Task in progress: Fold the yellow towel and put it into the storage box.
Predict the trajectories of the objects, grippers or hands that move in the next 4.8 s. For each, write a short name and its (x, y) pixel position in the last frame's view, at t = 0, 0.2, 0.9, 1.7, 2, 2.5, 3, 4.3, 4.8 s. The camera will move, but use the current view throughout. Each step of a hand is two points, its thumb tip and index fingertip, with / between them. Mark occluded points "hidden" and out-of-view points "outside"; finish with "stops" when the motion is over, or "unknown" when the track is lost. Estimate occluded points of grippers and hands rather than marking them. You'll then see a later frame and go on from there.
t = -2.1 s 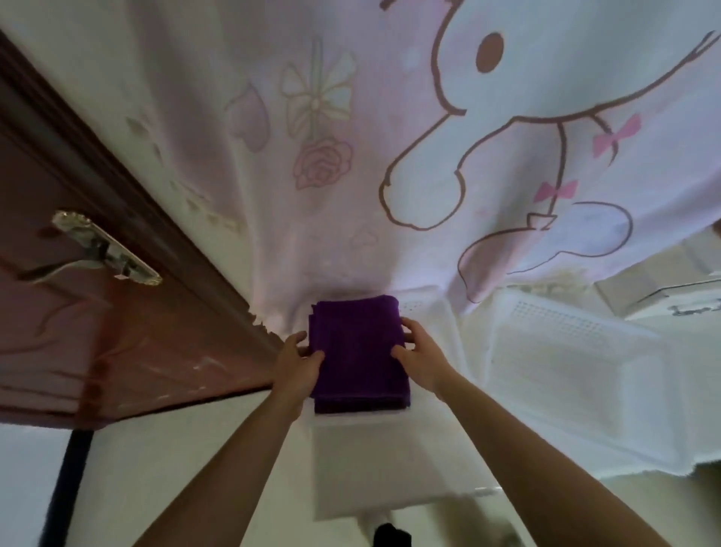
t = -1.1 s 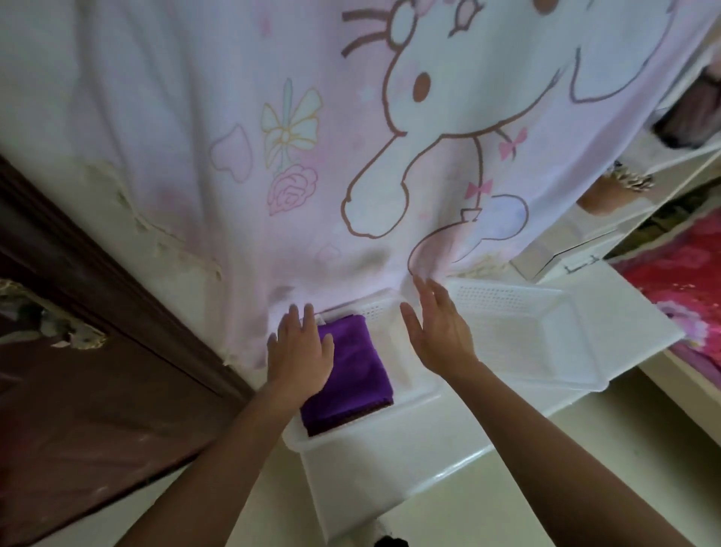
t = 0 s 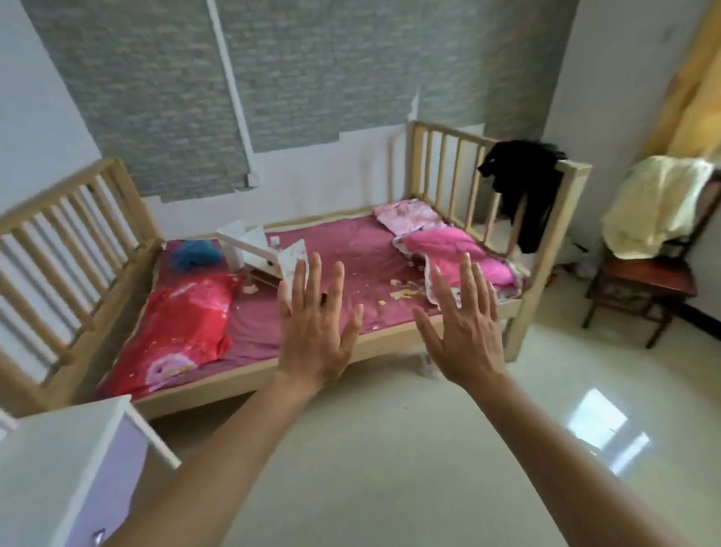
yellow striped towel: (651, 205) (651, 205) (651, 205) (651, 205) (651, 205) (651, 205) (665, 206) (679, 208) (718, 224)
left hand: (358, 305)/(335, 261) (461, 252)/(447, 220) (656, 198)/(647, 177) (694, 153)/(681, 145) (704, 153)/(693, 148) (689, 146)/(677, 143) (670, 156)/(657, 166) (697, 165)/outside outside
right hand: (420, 309)/(437, 268) (527, 261)/(553, 230) (716, 216)/outside outside outside outside (713, 152)/outside outside outside

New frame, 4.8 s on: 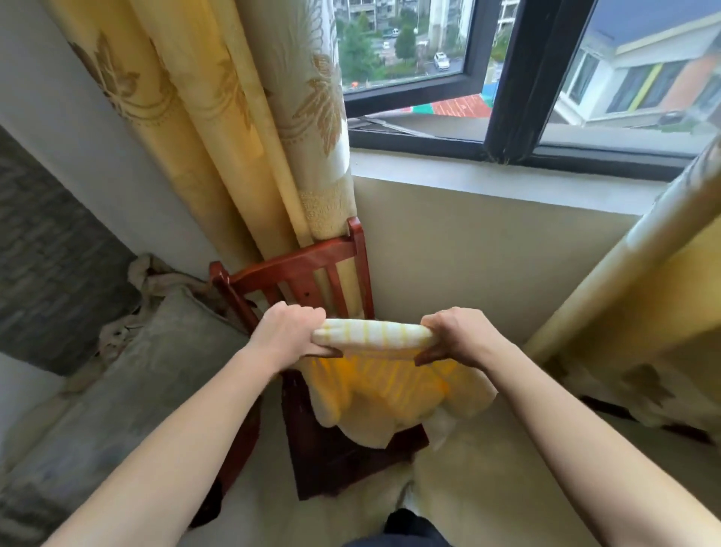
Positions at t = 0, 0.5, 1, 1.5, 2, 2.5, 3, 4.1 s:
yellow striped towel: (377, 378) (343, 401) (347, 415) (345, 383) (337, 351) (348, 359) (336, 392) (373, 378)
left hand: (342, 353)/(310, 331) (204, 397)/(187, 355) (148, 418)/(116, 380) (92, 371)/(107, 358) (111, 385)/(116, 397) (143, 426)/(106, 424) (64, 422)/(82, 399) (106, 455)/(106, 429)
right hand: (414, 361)/(431, 338) (418, 364)/(443, 362) (460, 364)/(479, 341) (507, 241)/(509, 251) (539, 226)/(521, 218) (541, 228)/(525, 223) (505, 259)/(487, 253) (558, 258)/(569, 239)

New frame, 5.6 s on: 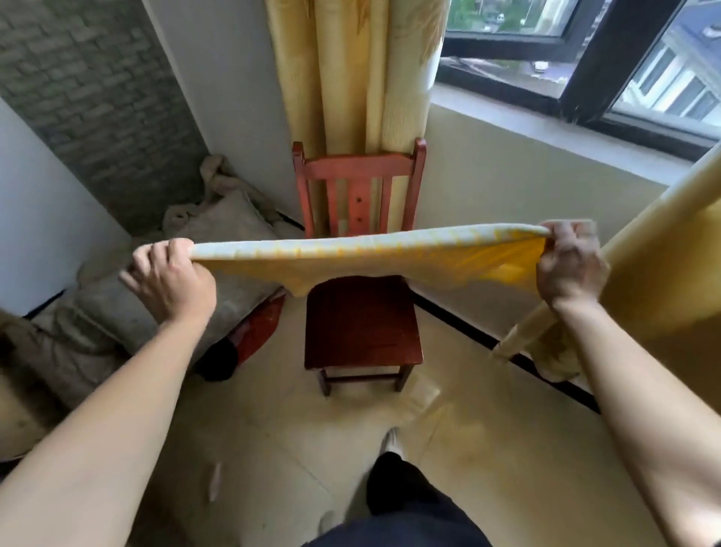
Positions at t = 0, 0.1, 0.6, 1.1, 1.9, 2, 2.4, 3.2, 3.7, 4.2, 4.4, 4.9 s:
yellow striped towel: (372, 259) (370, 286) (365, 364) (371, 328) (373, 228) (372, 212) (364, 148) (361, 240) (363, 325) (358, 312) stops
left hand: (184, 263)/(187, 252) (204, 312)/(205, 305) (242, 385)/(252, 376) (252, 324)/(256, 320) (252, 207)/(249, 202) (246, 183)/(238, 177) (201, 79)/(197, 74) (221, 239)/(218, 238) (250, 353)/(246, 352) (266, 296)/(263, 297) (270, 293)/(270, 291) (281, 285)/(277, 280)
right hand: (553, 240)/(543, 228) (536, 284)/(526, 273) (492, 370)/(483, 360) (482, 304)/(475, 299) (489, 192)/(484, 186) (494, 171)/(489, 166) (510, 64)/(514, 62) (502, 235)/(499, 225) (476, 336)/(470, 328) (457, 293)/(456, 285) (445, 286)/(447, 281) (425, 279)/(428, 274)

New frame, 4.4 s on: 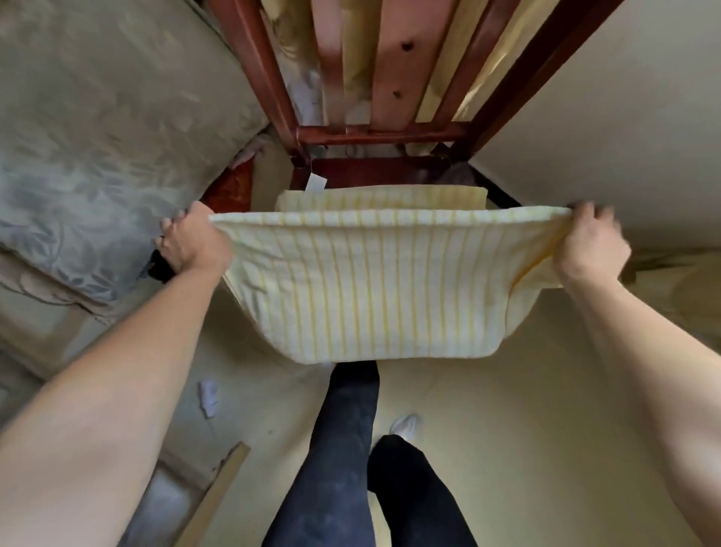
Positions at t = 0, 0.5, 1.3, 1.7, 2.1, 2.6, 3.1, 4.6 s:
yellow striped towel: (383, 280) (376, 260) (397, 257) (411, 268) (427, 264) (427, 251) (441, 257) (468, 275)
left hand: (203, 230)/(203, 220) (229, 194)/(218, 178) (377, 224)/(374, 194) (480, 212)/(460, 167) (455, 210)/(432, 169) (508, 336)/(496, 304) (510, 305)/(503, 286) (415, 223)/(424, 211)
right hand: (579, 230)/(580, 212) (521, 184)/(526, 168) (475, 247)/(499, 244) (494, 313)/(470, 326) (524, 300)/(507, 306) (537, 320)/(525, 312) (567, 327)/(552, 323) (589, 291)/(565, 276)

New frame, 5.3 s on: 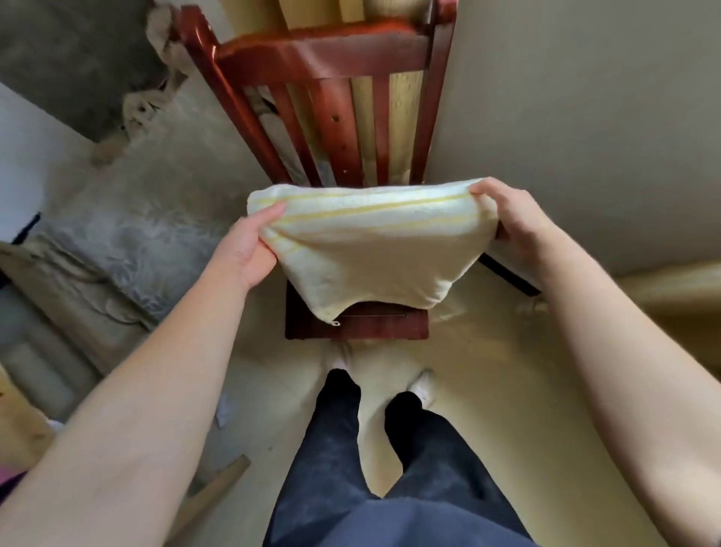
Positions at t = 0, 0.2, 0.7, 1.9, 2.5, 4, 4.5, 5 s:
yellow striped towel: (370, 242) (347, 214) (331, 256) (337, 308) (325, 248) (352, 286) stops
left hand: (289, 210)/(295, 205) (242, 190)/(264, 197) (233, 229)/(233, 229) (289, 352)/(287, 354) (263, 220)/(249, 224) (325, 291)/(318, 270) (287, 274)/(292, 262) (314, 269)/(324, 263)
right hand: (469, 189)/(461, 201) (450, 159)/(446, 171) (430, 188)/(439, 200) (399, 344)/(405, 361) (401, 207)/(408, 226) (394, 277)/(391, 254) (404, 276)/(405, 261) (395, 270)/(397, 256)

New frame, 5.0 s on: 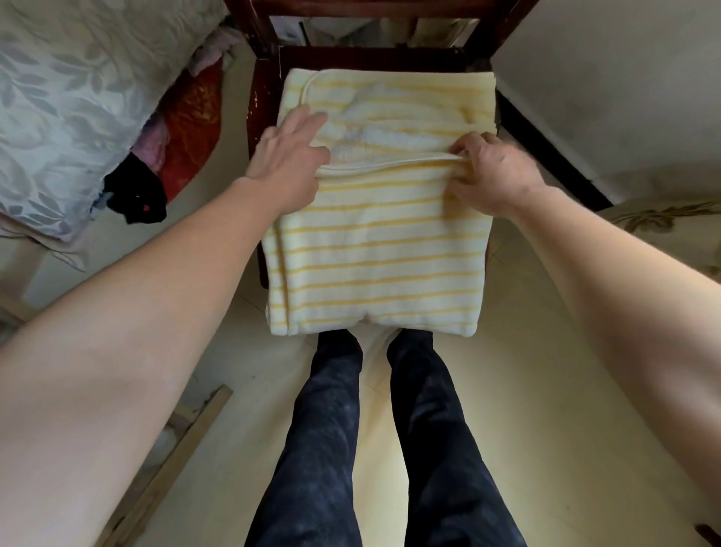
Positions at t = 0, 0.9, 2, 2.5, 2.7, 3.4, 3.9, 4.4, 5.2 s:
yellow striped towel: (381, 203) (379, 207) (380, 182) (375, 180) (373, 183) (373, 185) (386, 156) (366, 140) (372, 161)
left hand: (304, 175)/(320, 162) (351, 228)/(370, 135) (300, 101)/(258, 41) (369, 298)/(347, 238) (339, 316)/(343, 245) (301, 292)/(319, 254) (305, 103)/(301, 69) (323, 102)/(288, 61) (317, 117)/(272, 95)
right hand: (454, 182)/(457, 151) (435, 225)/(457, 227) (464, 127)/(494, 111) (436, 273)/(488, 243) (433, 270)/(481, 259) (434, 298)/(429, 271) (484, 89)/(489, 108) (465, 103)/(504, 96) (441, 153)/(485, 139)

